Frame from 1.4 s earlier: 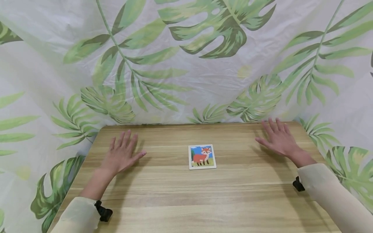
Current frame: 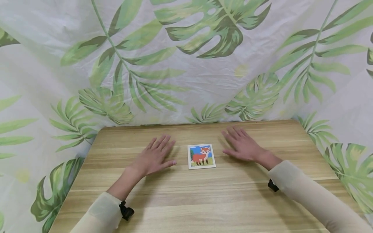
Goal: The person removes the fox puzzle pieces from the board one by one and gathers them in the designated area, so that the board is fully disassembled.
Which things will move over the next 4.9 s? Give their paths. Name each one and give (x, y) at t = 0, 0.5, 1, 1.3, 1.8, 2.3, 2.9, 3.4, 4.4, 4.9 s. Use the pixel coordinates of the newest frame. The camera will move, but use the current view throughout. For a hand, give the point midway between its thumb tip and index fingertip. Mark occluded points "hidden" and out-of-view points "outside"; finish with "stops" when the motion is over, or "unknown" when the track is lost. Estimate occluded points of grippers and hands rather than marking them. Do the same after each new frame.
left hand: (169, 151) (180, 159) (187, 165) (191, 167) (192, 170) stops
right hand: (216, 140) (207, 142) (200, 144) (196, 145) (191, 146) (189, 147) stops

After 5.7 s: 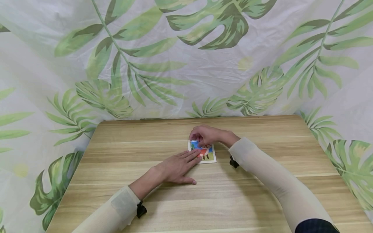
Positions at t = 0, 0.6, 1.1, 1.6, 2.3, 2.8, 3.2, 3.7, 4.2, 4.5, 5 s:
blue and green sky puzzle piece: (195, 144) (194, 144) (196, 141) (196, 140) (207, 136) (223, 138) (232, 140) (237, 143) stops
right hand: (188, 143) (187, 142) (188, 139) (189, 138) (200, 134) (215, 135) (224, 138) (229, 141) stops

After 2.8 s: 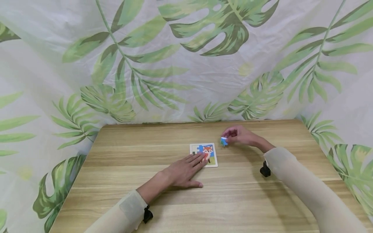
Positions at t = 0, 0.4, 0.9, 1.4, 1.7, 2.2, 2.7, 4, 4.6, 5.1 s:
blue and green sky puzzle piece: (224, 141) (233, 144) (238, 146) stops
right hand: (216, 139) (226, 142) (231, 144) (230, 145) (230, 145) (228, 144) (216, 145) (195, 147) stops

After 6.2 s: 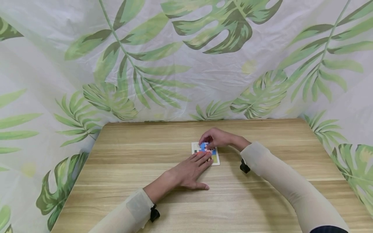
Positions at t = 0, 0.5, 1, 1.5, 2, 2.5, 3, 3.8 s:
blue puzzle piece with fox ear: (204, 146) (206, 143) (213, 144) (225, 143) (237, 143) (248, 144) (254, 146) (253, 146)
right hand: (196, 146) (197, 142) (204, 143) (215, 143) (228, 142) (240, 143) (244, 145) (245, 145)

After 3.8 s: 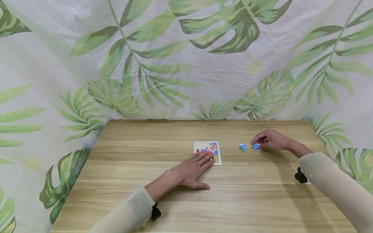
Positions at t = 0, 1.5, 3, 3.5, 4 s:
right hand: (247, 146) (226, 140) (205, 147) stops

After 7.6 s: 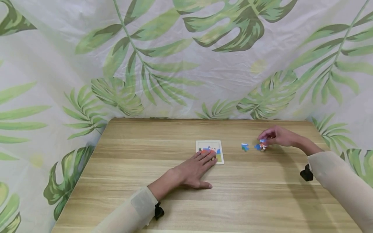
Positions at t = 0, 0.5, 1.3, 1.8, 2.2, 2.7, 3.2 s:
fox face puzzle piece: (263, 144) (273, 146) (275, 147) (275, 148) (275, 149) (275, 149) hidden
right hand: (253, 142) (262, 145) (264, 146) (264, 146) (260, 142) (239, 138) (220, 139)

